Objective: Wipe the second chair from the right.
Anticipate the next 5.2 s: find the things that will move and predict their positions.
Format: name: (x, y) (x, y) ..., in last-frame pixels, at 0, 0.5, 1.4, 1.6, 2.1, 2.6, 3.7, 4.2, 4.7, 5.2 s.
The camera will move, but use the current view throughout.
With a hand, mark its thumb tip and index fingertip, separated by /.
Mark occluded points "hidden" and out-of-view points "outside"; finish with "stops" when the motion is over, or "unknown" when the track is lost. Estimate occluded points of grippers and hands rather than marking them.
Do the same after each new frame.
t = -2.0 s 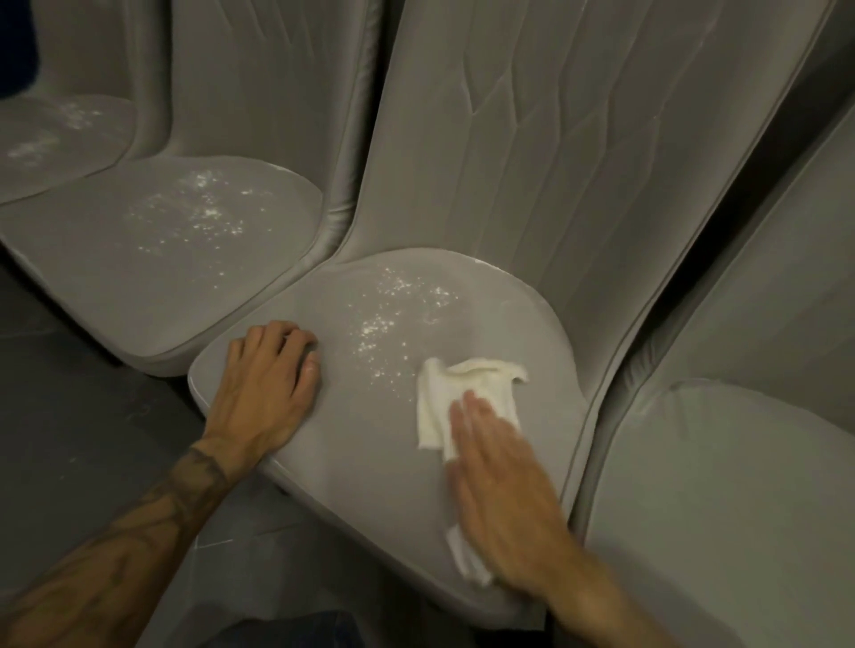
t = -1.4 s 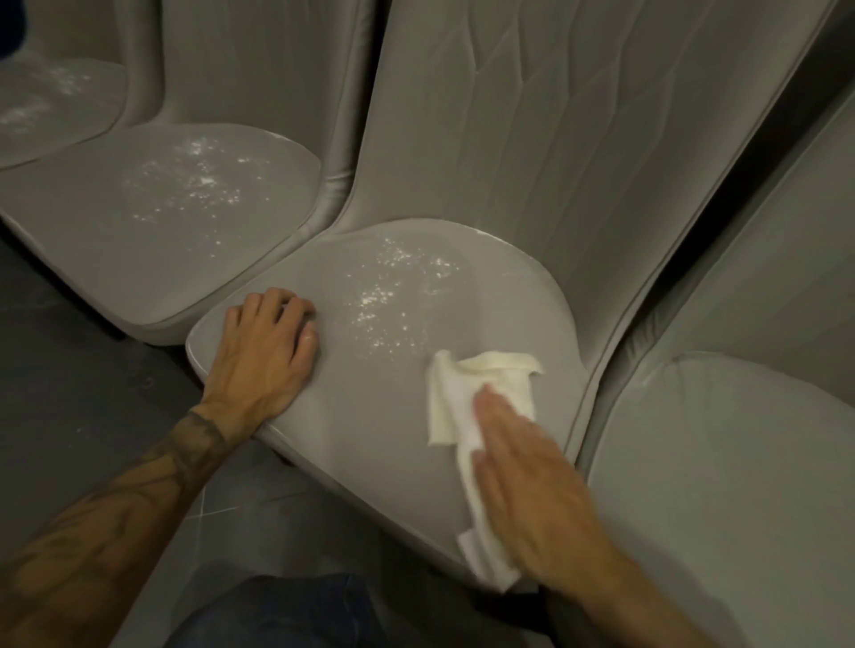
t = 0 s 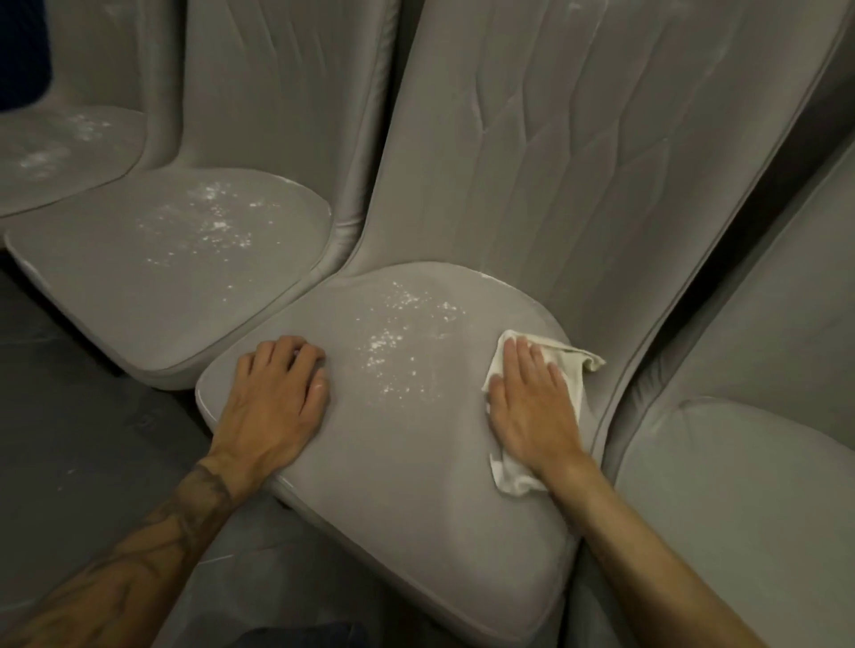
white cleaning cloth: (537, 401) (495, 370) (455, 329) (452, 340) (444, 313) (424, 317) (284, 442) (335, 406) (313, 384) (260, 403)
left hand: (320, 375)/(318, 368) (319, 371)/(319, 365) (315, 370)/(317, 365) (310, 371)/(314, 365) (308, 367)/(315, 367) (238, 333)/(232, 323) (226, 331)/(226, 319) (224, 333)/(225, 322) (225, 330)/(228, 321) (190, 358)/(197, 338)
right hand: (506, 375)/(524, 336) (462, 346)/(479, 311) (430, 315)/(444, 296) (433, 322)/(440, 295) (423, 300)/(430, 275) (403, 299)/(411, 270) (246, 436)/(243, 382) (314, 388)/(317, 343) (285, 362)/(290, 320) (208, 387)/(218, 341)

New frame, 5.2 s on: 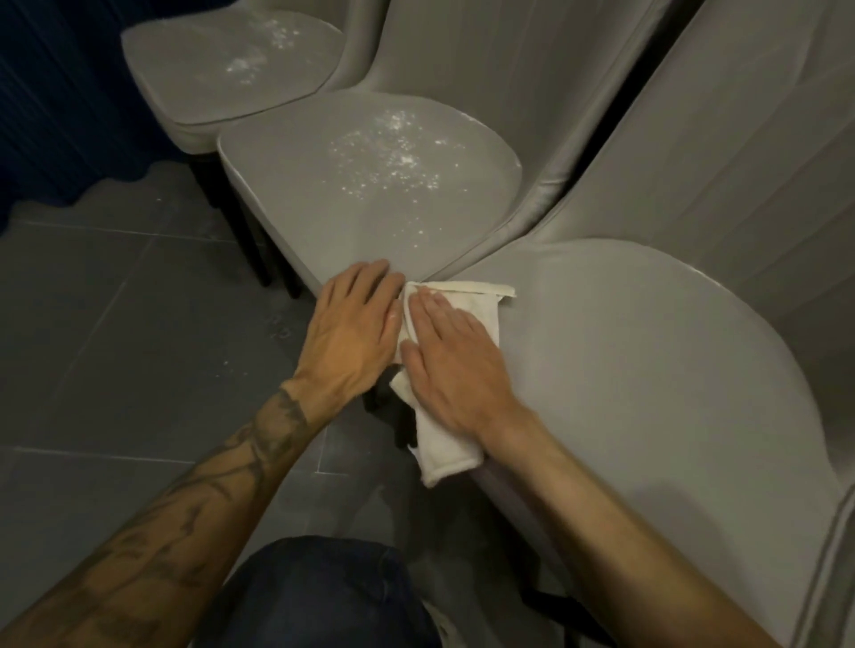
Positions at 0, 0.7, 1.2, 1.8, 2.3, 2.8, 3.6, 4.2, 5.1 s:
white cleaning cloth: (452, 367) (540, 474) (566, 498) (739, 626) (674, 549) (731, 444) (732, 364) (679, 306) (678, 314)
left hand: (390, 304)/(391, 283) (391, 315)/(385, 271) (398, 320)/(384, 274) (398, 318)/(384, 275) (399, 318)/(385, 275) (406, 316)/(391, 278) (490, 273)/(466, 245) (484, 271)/(463, 243) (527, 257)/(505, 239)
right hand: (408, 340)/(417, 293) (490, 462)/(504, 401) (515, 494)/(531, 431) (693, 617)/(706, 544) (621, 513)/(643, 457) (695, 402)/(728, 374) (733, 335)/(752, 334) (668, 283)/(683, 287) (679, 280)/(702, 283)

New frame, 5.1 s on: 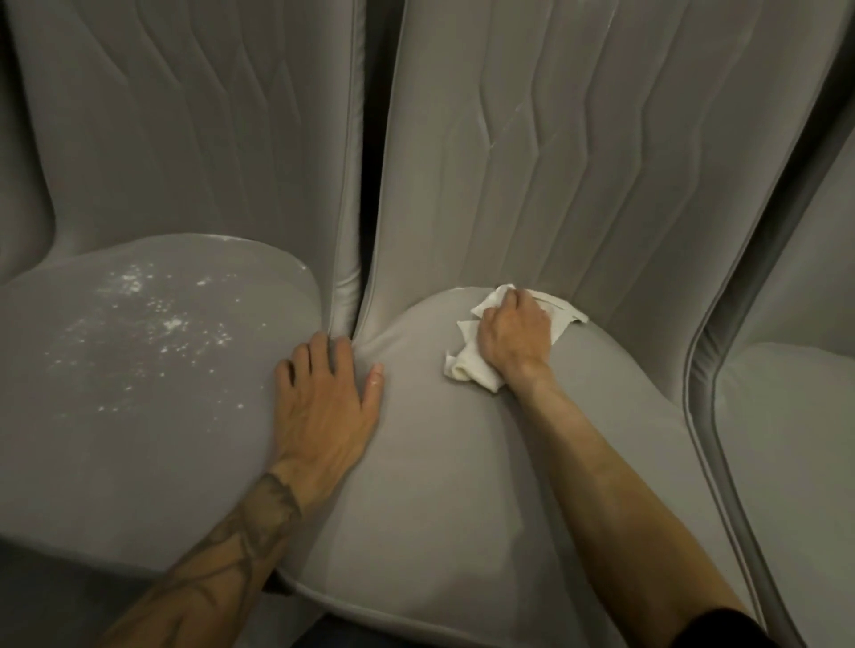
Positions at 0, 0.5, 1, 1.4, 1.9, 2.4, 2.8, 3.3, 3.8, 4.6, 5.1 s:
white cleaning cloth: (510, 334) (539, 342) (435, 346) (546, 342) (648, 207) (757, 0) (693, 61) outside outside (589, 251) (596, 217)
left hand: (371, 370)/(336, 356) (366, 370)/(331, 356) (364, 366)/(334, 355) (352, 369)/(331, 352) (404, 268)/(379, 240) (437, 135)/(426, 59) stops
right hand: (496, 309)/(510, 300) (528, 325)/(534, 315) (419, 327)/(433, 311) (533, 317)/(535, 302) (691, 195)/(728, 151) outside (651, 46)/outside outside outside (569, 258)/(571, 211) (573, 205)/(608, 155)

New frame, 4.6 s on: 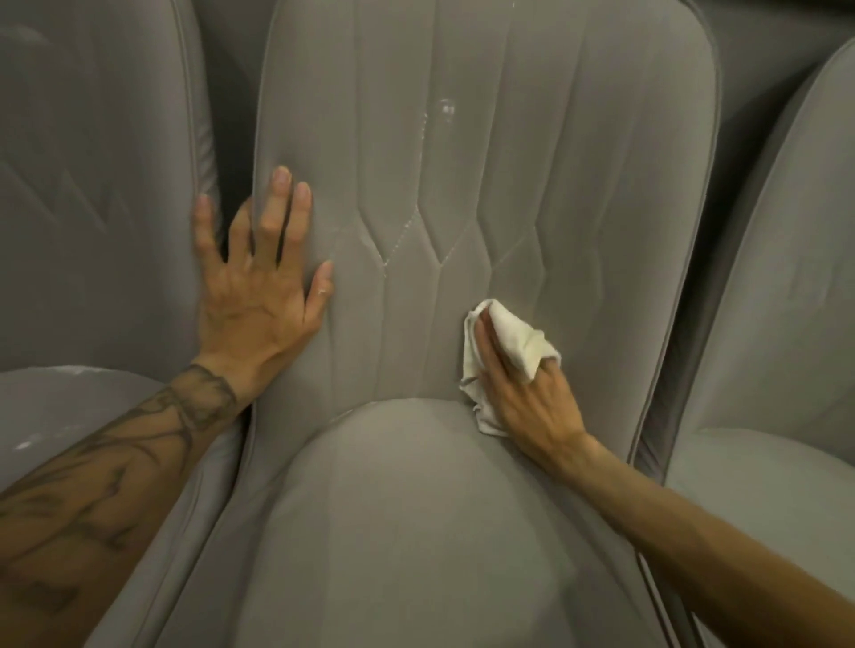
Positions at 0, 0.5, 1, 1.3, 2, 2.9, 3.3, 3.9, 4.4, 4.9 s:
white cleaning cloth: (508, 363) (508, 329) (511, 222) (465, 242) (465, 76) (406, 108) (345, 190) (351, 312) (447, 184) (500, 98)
left hand: (319, 261)/(288, 186) (321, 262)/(289, 187) (320, 261)/(289, 186) (318, 261)/(287, 186) (320, 260)/(290, 185) (302, 256)/(289, 186) (269, 246)/(259, 179) (273, 251)/(258, 176) (279, 256)/(258, 180) (279, 257)/(258, 181)
right hand: (488, 372)/(483, 321) (483, 317)/(512, 265) (480, 206)/(511, 145) (433, 234)/(460, 173) (436, 33)/outside (365, 83)/(390, 12) (303, 171)/(311, 103) (317, 299)/(324, 242) (413, 179)/(439, 120) (471, 69)/(508, 9)

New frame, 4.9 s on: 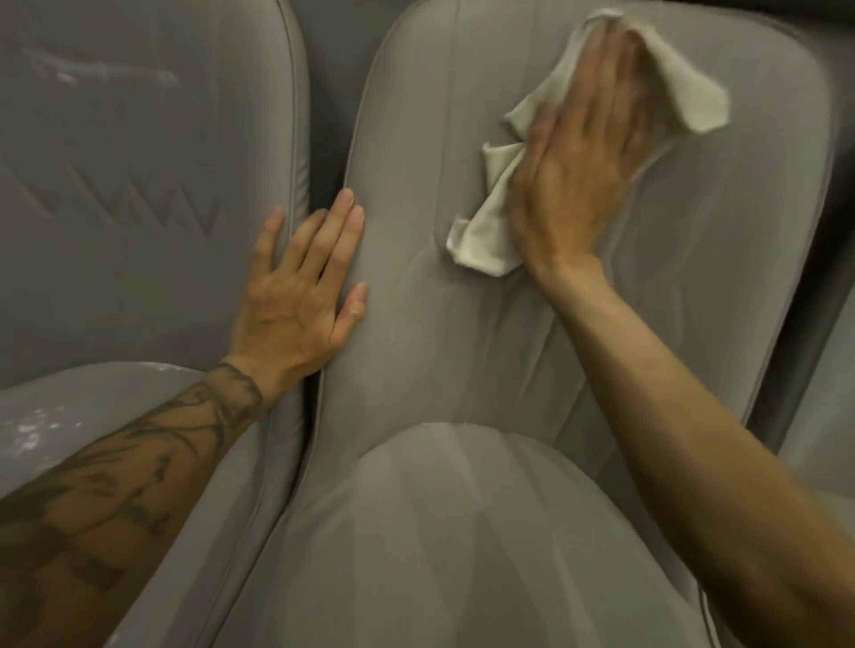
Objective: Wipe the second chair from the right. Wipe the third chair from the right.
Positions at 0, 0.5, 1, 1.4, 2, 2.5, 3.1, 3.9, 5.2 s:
white cleaning cloth: (588, 134) (662, 172) (197, 466) (191, 476) (162, 515) (170, 499) outside outside (25, 532)
left hand: (355, 278)/(346, 208) (345, 309)/(337, 237) outside outside outside outside outside outside outside
right hand: (561, 106)/(604, 48) (655, 133)/(684, 78) (174, 439)/(173, 388) (139, 473)/(164, 425) (100, 523)/(134, 462) (115, 498)/(149, 441) outside/(19, 576) outside outside/(2, 467)

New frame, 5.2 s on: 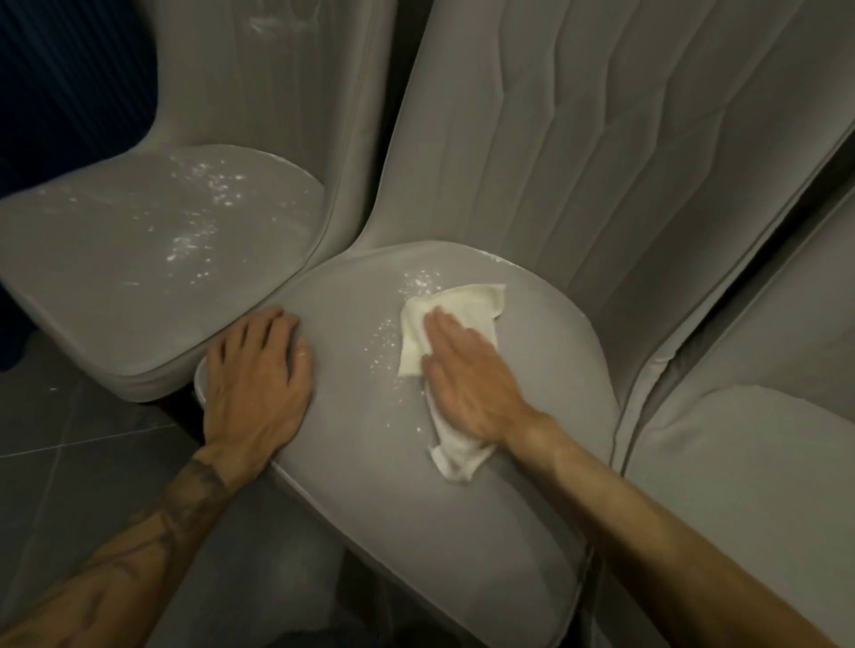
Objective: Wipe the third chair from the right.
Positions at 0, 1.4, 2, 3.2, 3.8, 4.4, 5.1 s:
white cleaning cloth: (454, 367) (400, 315) (408, 289) (348, 393) (474, 395) (506, 457) (378, 461)
left hand: (298, 345)/(289, 329) (298, 342)/(290, 325) (293, 339)/(285, 322) (218, 355)/(238, 362) (257, 336)/(249, 349) (261, 341)/(246, 350) (223, 372)/(207, 339)
right hand: (429, 354)/(432, 312) (386, 297)/(385, 267) (386, 270)/(391, 247) (318, 393)/(295, 352) (443, 387)/(433, 340) (455, 452)/(449, 390) (312, 472)/(308, 409)

